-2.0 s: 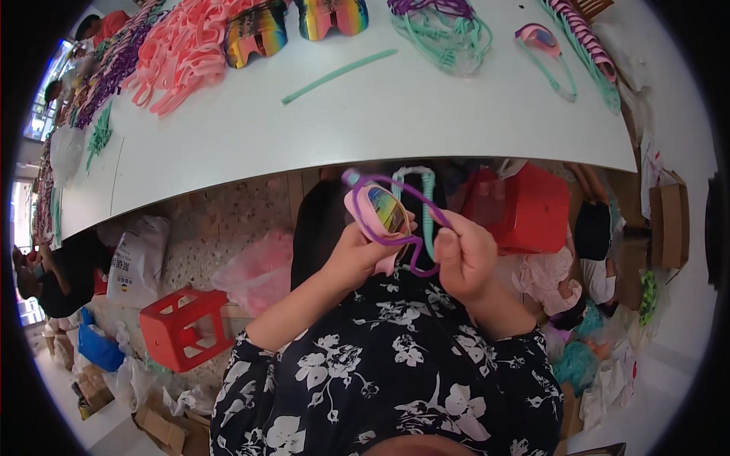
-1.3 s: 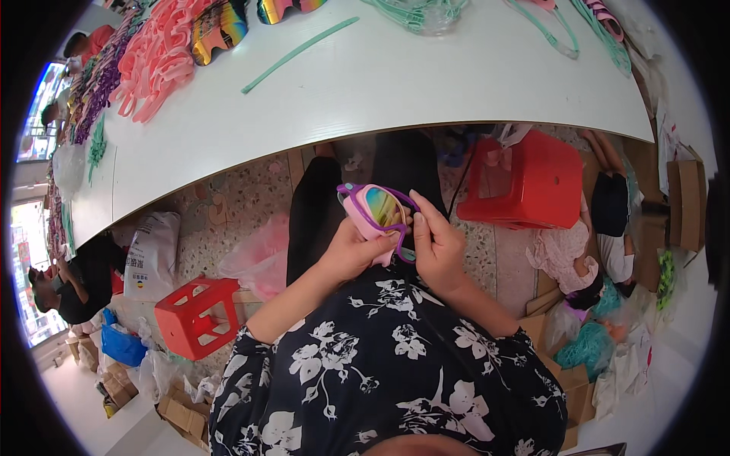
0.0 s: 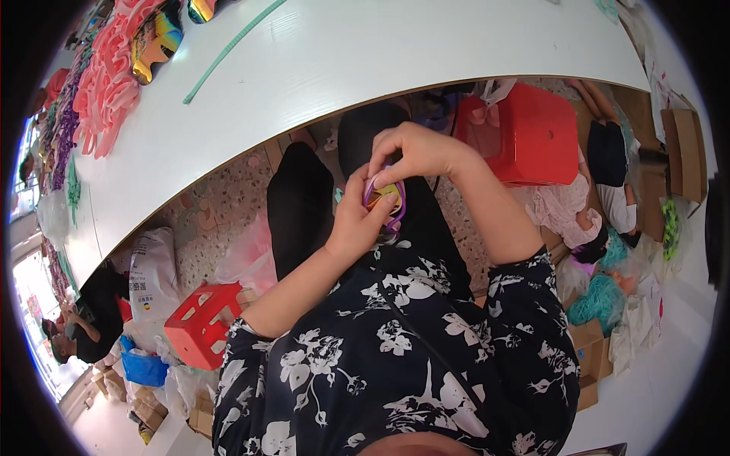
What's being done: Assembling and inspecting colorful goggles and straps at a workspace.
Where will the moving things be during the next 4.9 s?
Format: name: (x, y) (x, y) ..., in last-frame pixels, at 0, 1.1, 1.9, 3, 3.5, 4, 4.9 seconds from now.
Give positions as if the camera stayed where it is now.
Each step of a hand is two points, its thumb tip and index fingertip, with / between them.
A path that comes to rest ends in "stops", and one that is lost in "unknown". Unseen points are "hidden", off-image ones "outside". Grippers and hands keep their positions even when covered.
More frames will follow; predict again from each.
purple goggle frame with green strap: (386, 207) (386, 195) (381, 197) (385, 196) (381, 193) (380, 216) (380, 201)
left hand: (393, 195)/(378, 167) (375, 193)/(367, 173) (367, 198)/(365, 197) (372, 226)/(362, 221) (373, 219)/(358, 217) (369, 217)/(360, 206) (358, 186)/(362, 174)
right hand: (379, 180)/(375, 168) (394, 197)/(391, 178) (392, 201)/(387, 185) (390, 223)/(404, 198) (386, 215)/(401, 191) (393, 212)/(361, 197) (376, 226)/(398, 179)

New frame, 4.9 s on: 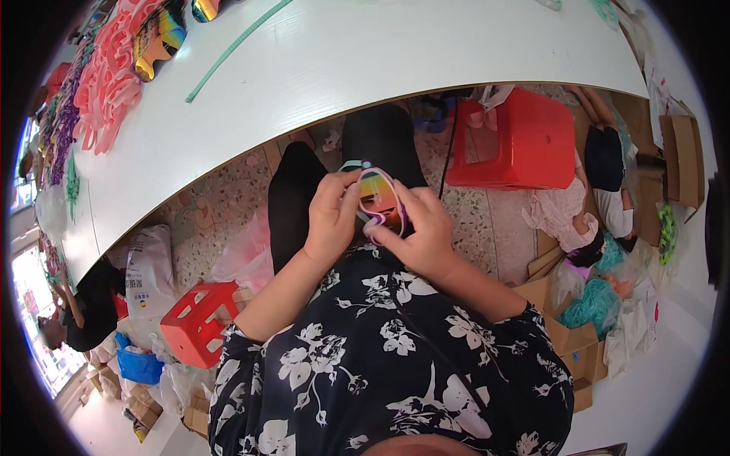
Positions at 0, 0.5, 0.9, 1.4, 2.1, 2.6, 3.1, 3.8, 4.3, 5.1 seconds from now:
pink goggle seal with mirrored lens fitted: (380, 202) (392, 210) (395, 220) (390, 223) (386, 207) (380, 203) (383, 200) stops
purple goggle frame with green strap: (378, 203) (391, 201) (395, 205) (390, 208) (383, 205) (378, 202) (380, 198) stops
left hand: (356, 188)/(360, 176) (379, 191)/(376, 188) (389, 206)/(382, 205) (386, 205)/(376, 206) (361, 206)/(364, 206) (366, 218)/(356, 205) (379, 222)/(363, 212) (382, 223)/(368, 191) (381, 211)/(382, 204) (379, 202)/(379, 203)
right hand: (373, 228)/(395, 182) (400, 190)/(399, 187) (401, 216)/(392, 207) (395, 213)/(395, 203) (385, 219)/(390, 179) (380, 210)/(380, 173) (384, 207)/(385, 172) (388, 203)/(391, 172) (388, 202)/(390, 169) (387, 212)/(386, 170)

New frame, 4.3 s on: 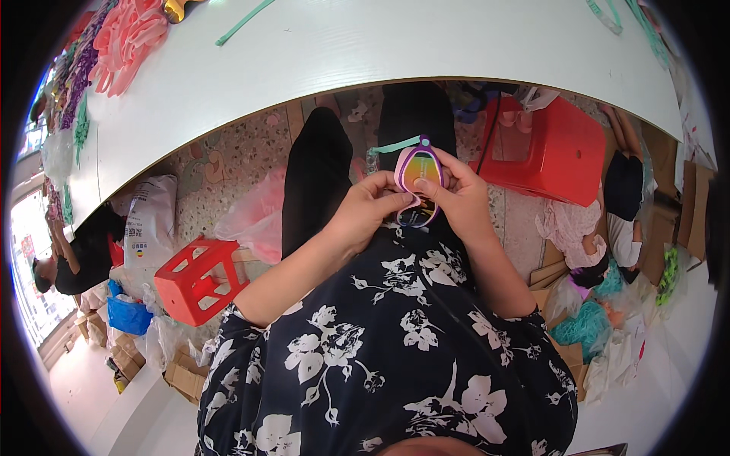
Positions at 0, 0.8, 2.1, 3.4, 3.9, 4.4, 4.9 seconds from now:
pink goggle seal with mirrored lens fitted: (419, 180) (416, 180) (417, 182) (406, 190) (396, 186) (399, 194) (409, 203)
purple goggle frame with green strap: (417, 178) (415, 177) (415, 179) (401, 192) (395, 191) (397, 197) (409, 206)
left hand: (410, 193)/(410, 185) (409, 183)/(408, 184) (401, 182)/(403, 181) (389, 203)/(388, 176) (388, 190)/(381, 160) (391, 204)/(383, 166) (392, 235)/(391, 207)
right hand: (419, 185)/(426, 151) (416, 195)/(421, 151) (418, 178)/(420, 151) (401, 196)/(389, 158) (405, 217)/(414, 188) (410, 217)/(421, 169) (417, 220)/(415, 188)

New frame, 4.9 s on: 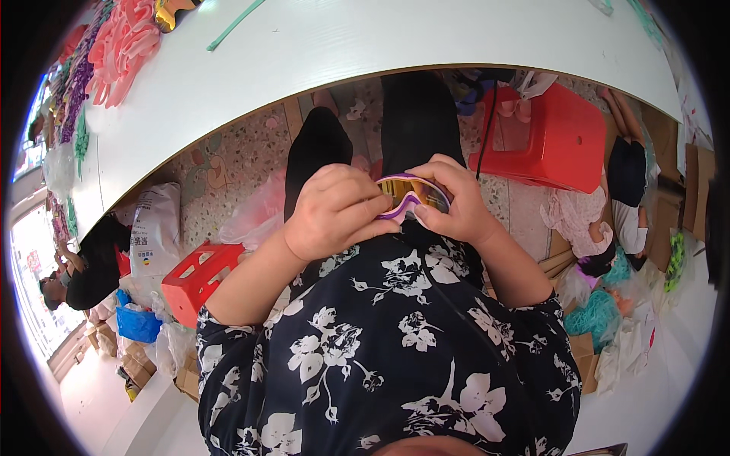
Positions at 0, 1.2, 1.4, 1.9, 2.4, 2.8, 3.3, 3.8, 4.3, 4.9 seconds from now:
pink goggle seal with mirrored lens fitted: (407, 195) (399, 202) (398, 200) (395, 199) (392, 211) (393, 216) (400, 213) (389, 196) (432, 197) hidden
purple goggle frame with green strap: (407, 198) (398, 207) (398, 205) (395, 203) (392, 213) (394, 218) (397, 217) (389, 198) (418, 196) outside
left hand: (391, 228)/(388, 200) (397, 213)/(385, 185) (392, 203)/(384, 185) (389, 221)/(379, 174) (384, 240)/(378, 190) (389, 241)/(381, 196) (391, 222)/(385, 191) (373, 212)/(371, 168) (388, 200)/(441, 156) (339, 53)/(333, 21)
right hand: (416, 212)/(413, 180) (406, 220)/(396, 183) (403, 215)/(399, 184) (406, 216)/(401, 176) (415, 232)/(407, 183) (411, 234)/(405, 196) (401, 220)/(411, 193) (392, 210)/(406, 165) (391, 146)/(374, 126) unknown

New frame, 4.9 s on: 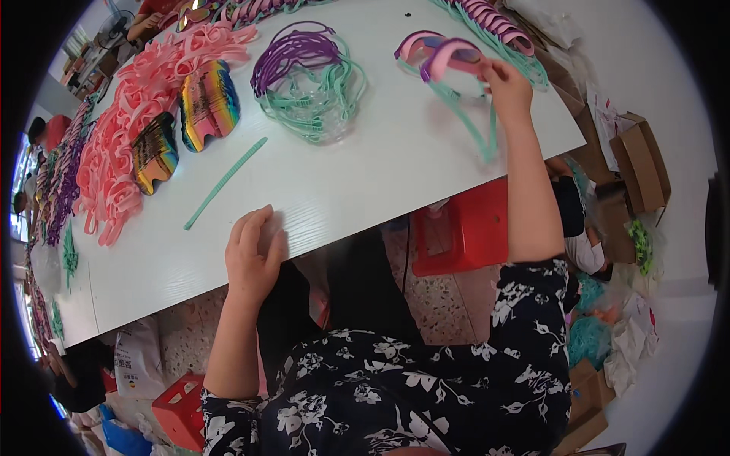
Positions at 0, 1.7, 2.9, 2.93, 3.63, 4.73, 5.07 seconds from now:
pink goggle seal with mirrored lens fitted: (455, 58) (416, 54) stops
purple goggle frame with green strap: (453, 74) (435, 76) stops
rainbow mirrored lens: hidden hidden hidden hidden hidden (210, 156) (212, 245)
pink silicone goggle seal: hidden hidden hidden hidden hidden (72, 201) (94, 229)
left hand: (276, 235)/(268, 212) (270, 239)/(264, 217) (293, 233)/(285, 215) (293, 233)/(285, 215) (293, 263)/(285, 246) (73, 205)/(75, 204) (86, 233)/(88, 230)
right hand: (484, 67)/(481, 63) (434, 222)/(435, 209) (391, 246)/(391, 235) (390, 246)/(391, 235) (253, 168)/(254, 161) (226, 158)/(214, 136) (217, 253)/(208, 226)

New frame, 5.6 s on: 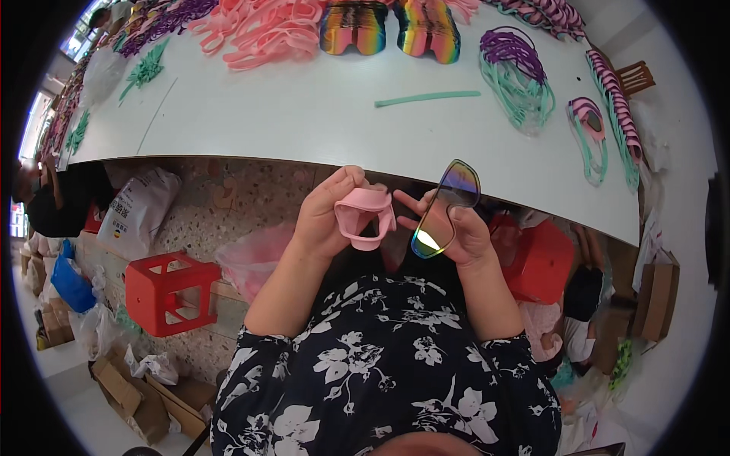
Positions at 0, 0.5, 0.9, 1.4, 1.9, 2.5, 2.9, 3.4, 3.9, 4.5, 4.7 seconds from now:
rainbow mirrored lens: (445, 209) (470, 223) (460, 231) (428, 234) (408, 230) (442, 238) (442, 237) (437, 238) (437, 233) (444, 230) (443, 231)
pink silicone goggle seal: (365, 217) (395, 234) (402, 206) (384, 210) (384, 217) (398, 233) (401, 245) (404, 245) (399, 249) (406, 243) (404, 241)
left hand: (349, 172)/(359, 181) (374, 194)/(386, 198) (347, 189)/(356, 182) (364, 200)/(363, 189) (373, 202)/(380, 205) (397, 230)/(395, 207) (399, 238)/(399, 229) (402, 234)/(402, 229) (391, 212)/(392, 215) (399, 223)/(401, 224) (405, 235)/(405, 227)
right hand: (454, 212)/(425, 198) (479, 229)/(450, 209) (470, 236)/(454, 211) (433, 249)/(436, 227) (417, 247)/(426, 223) (451, 238)/(423, 223) (452, 234)/(424, 221) (446, 235)/(421, 223) (447, 231)/(418, 220) (454, 230)/(428, 216) (453, 231)/(427, 217)

